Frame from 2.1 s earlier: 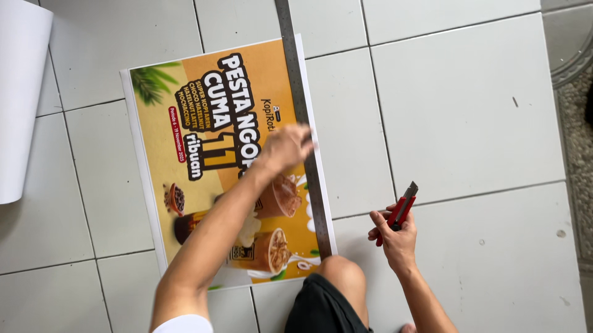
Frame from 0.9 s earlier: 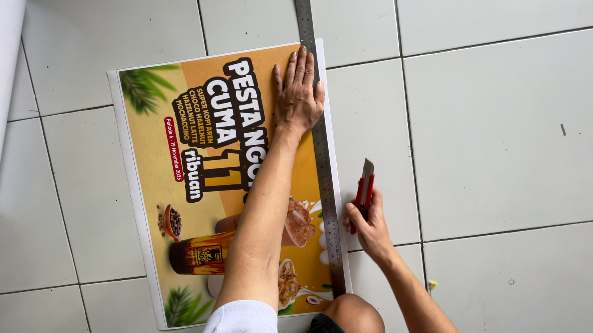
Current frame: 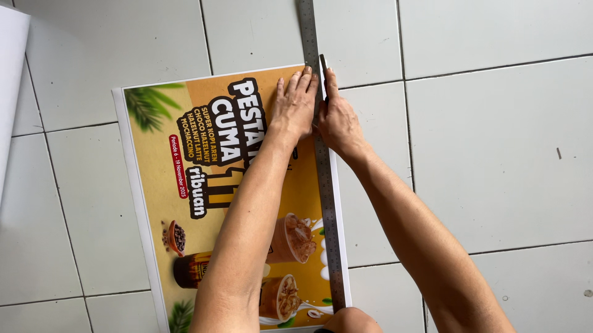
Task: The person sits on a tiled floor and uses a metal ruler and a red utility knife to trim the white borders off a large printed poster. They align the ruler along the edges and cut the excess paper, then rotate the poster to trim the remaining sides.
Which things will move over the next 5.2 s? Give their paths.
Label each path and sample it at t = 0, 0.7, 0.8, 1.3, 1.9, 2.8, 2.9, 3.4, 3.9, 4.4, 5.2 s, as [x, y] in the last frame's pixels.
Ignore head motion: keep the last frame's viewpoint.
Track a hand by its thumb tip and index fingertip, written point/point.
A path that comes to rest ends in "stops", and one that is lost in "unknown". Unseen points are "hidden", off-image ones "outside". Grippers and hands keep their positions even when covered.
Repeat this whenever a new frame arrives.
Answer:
red utility knife: [325, 81] [320, 76] [319, 75] [320, 95] [329, 188] [334, 219] [334, 221] [338, 233] [339, 250] [343, 291] outside
left hand: [302, 129]/[315, 76] [297, 122]/[312, 72] [297, 122]/[312, 72] [300, 126]/[312, 71] [316, 130]/[314, 71] [328, 210]/[319, 143] [324, 207]/[320, 156] [319, 270]/[328, 220] [314, 268]/[328, 223] [317, 279]/[329, 231] [335, 297]/[337, 272]
right hand: [323, 105]/[329, 68] [319, 116]/[322, 69] [318, 117]/[322, 70] [320, 127]/[323, 89] [329, 209]/[334, 179] [334, 235]/[338, 203] [334, 238]/[338, 205] [339, 255]/[341, 219] [333, 282]/[344, 236] [338, 311]/[347, 276] outside/[352, 319]

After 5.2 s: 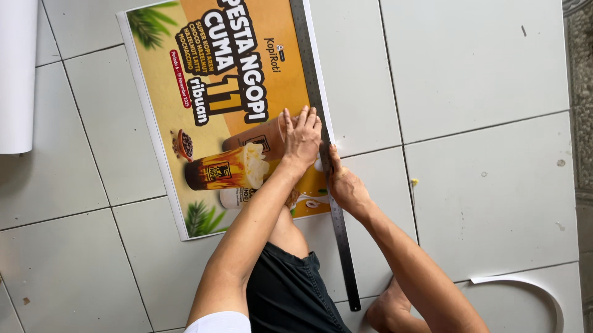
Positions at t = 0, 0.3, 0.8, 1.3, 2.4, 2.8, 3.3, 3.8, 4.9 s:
red utility knife: [330, 157] [331, 160] [338, 201] [348, 250] [359, 160] [347, 147] [327, 142] [336, 186] [358, 168]
left hand: [320, 146]/[318, 119] [313, 169]/[318, 120] [329, 183]/[318, 123] [329, 186]/[317, 123] [327, 182]/[315, 121] [323, 180]/[316, 121] [308, 160]/[316, 121] [318, 176]/[316, 122] [326, 189]/[316, 126]
right hand: [333, 172]/[332, 145] [330, 174]/[331, 144] [342, 217]/[340, 190] [350, 263]/[349, 238] [338, 171]/[357, 164] [342, 163]/[351, 145] [324, 155]/[332, 128] [332, 193]/[335, 177] [332, 193]/[359, 165]

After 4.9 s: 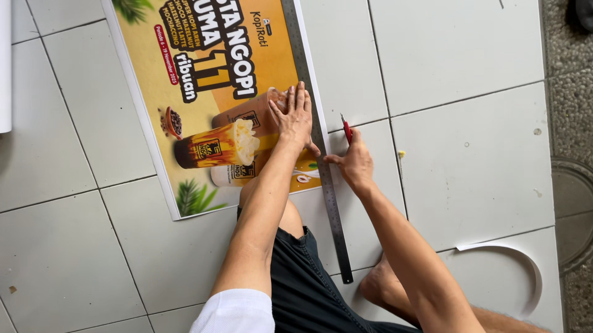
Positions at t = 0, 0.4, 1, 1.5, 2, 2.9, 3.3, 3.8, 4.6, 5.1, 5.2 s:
red utility knife: [347, 132] [368, 126] [331, 79] [327, 68] outside outside outside [297, 12] outside outside outside
long white paper strip: hidden [325, 98] [312, 64] [312, 64] [312, 64] [312, 64] [312, 64] [312, 64] [312, 64] [328, 35] [318, 27]
left hand: [317, 156]/[305, 93] [317, 151]/[304, 89] [296, 71]/[301, 74] [299, 38]/outside [296, 33]/outside [294, 26]/outside [295, 29]/outside [295, 29]/outside [294, 30]/outside [291, 24]/outside [291, 24]/outside
right hand: [323, 158]/[349, 129] [342, 145]/[367, 125] [309, 97]/[333, 76] [307, 85]/[327, 64] [308, 1]/outside outside outside [293, 20]/outside outside outside outside

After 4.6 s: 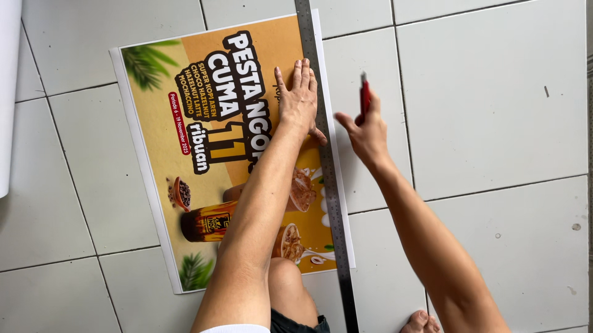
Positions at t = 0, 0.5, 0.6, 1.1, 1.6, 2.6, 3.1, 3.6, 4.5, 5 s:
long metal ruler: [330, 171] [330, 171] [330, 171] [330, 171] [330, 171] [330, 171] [330, 171] [330, 171] [349, 293] [355, 262]
red utility knife: [365, 97] [363, 75] [362, 73] [334, 43] [321, 16] [322, 60] [379, 79] outside outside outside
long white paper strip: [335, 141] [360, 138] [350, 136] [334, 102] [334, 102] [334, 102] [334, 102] outside outside outside
left hand: [324, 143]/[313, 69] [323, 142]/[309, 69] [323, 141]/[308, 69] [302, 59]/[303, 64] [302, 62]/[302, 10] [307, 71]/[303, 10] [307, 72]/[306, 28] outside outside outside/[198, 332]
right hand: [340, 116]/[365, 91] [331, 101]/[361, 74] [332, 95]/[360, 73] [325, 72]/[337, 31] [318, 32]/outside [317, 80]/[324, 52] [359, 101]/[389, 66] outside/[585, 332] outside outside

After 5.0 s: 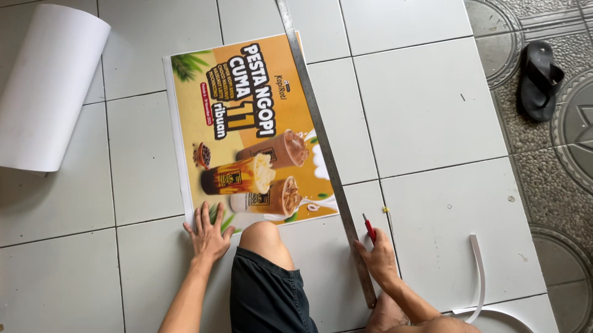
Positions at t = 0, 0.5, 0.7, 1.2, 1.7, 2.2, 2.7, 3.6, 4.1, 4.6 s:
printed coffee poster: [248, 135] [256, 127] [254, 125] [274, 114] [310, 114] [286, 113] [253, 106] [267, 108] [255, 140] [252, 143]
long metal ruler: [325, 148] [330, 141] [331, 141] [351, 115] [357, 112] [365, 109] [415, 106] [367, 109] [320, 128] [314, 137]
red utility knife: [371, 230] [364, 225] [359, 225] [413, 208] [421, 201] [425, 200] [449, 197] [399, 200] [358, 222] [345, 228]
left hand: [233, 226]/[221, 203] [239, 216]/[226, 198] [238, 216]/[225, 198] [290, 200]/[276, 186] [327, 175]/[322, 157] [303, 165]/[283, 139] [266, 144]/[263, 125] [307, 167]/[284, 140] [282, 204]/[275, 164] [275, 205]/[259, 164]
right hand: [356, 241]/[368, 234] [349, 241]/[359, 229] [346, 237]/[357, 226] [397, 218]/[413, 212] [406, 216]/[417, 207] [408, 216]/[411, 208] [426, 208]/[430, 202] [381, 211]/[383, 205] [346, 233]/[346, 227] [334, 239]/[334, 231]

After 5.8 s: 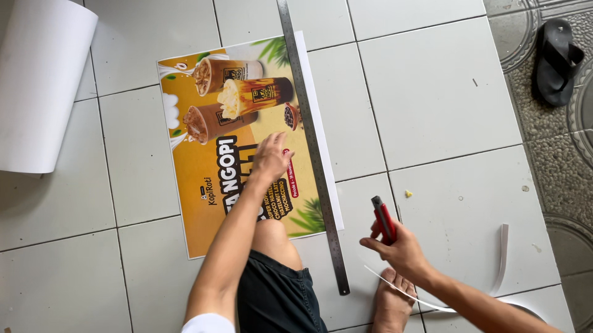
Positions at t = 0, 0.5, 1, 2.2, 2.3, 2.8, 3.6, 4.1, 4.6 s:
red utility knife: [384, 220] [350, 225] [353, 247] [353, 248] [353, 248] [352, 248] [356, 245] stops
left hand: [293, 155]/[285, 134] [327, 139]/[316, 115] stops
right hand: [361, 243]/[373, 234] [339, 243]/[348, 238] [339, 248]/[348, 244] [338, 248]/[347, 243] [338, 248]/[347, 242] [358, 255]/[365, 252] [338, 247]/[347, 242] [338, 246]/[347, 242] [397, 263]/[398, 265]

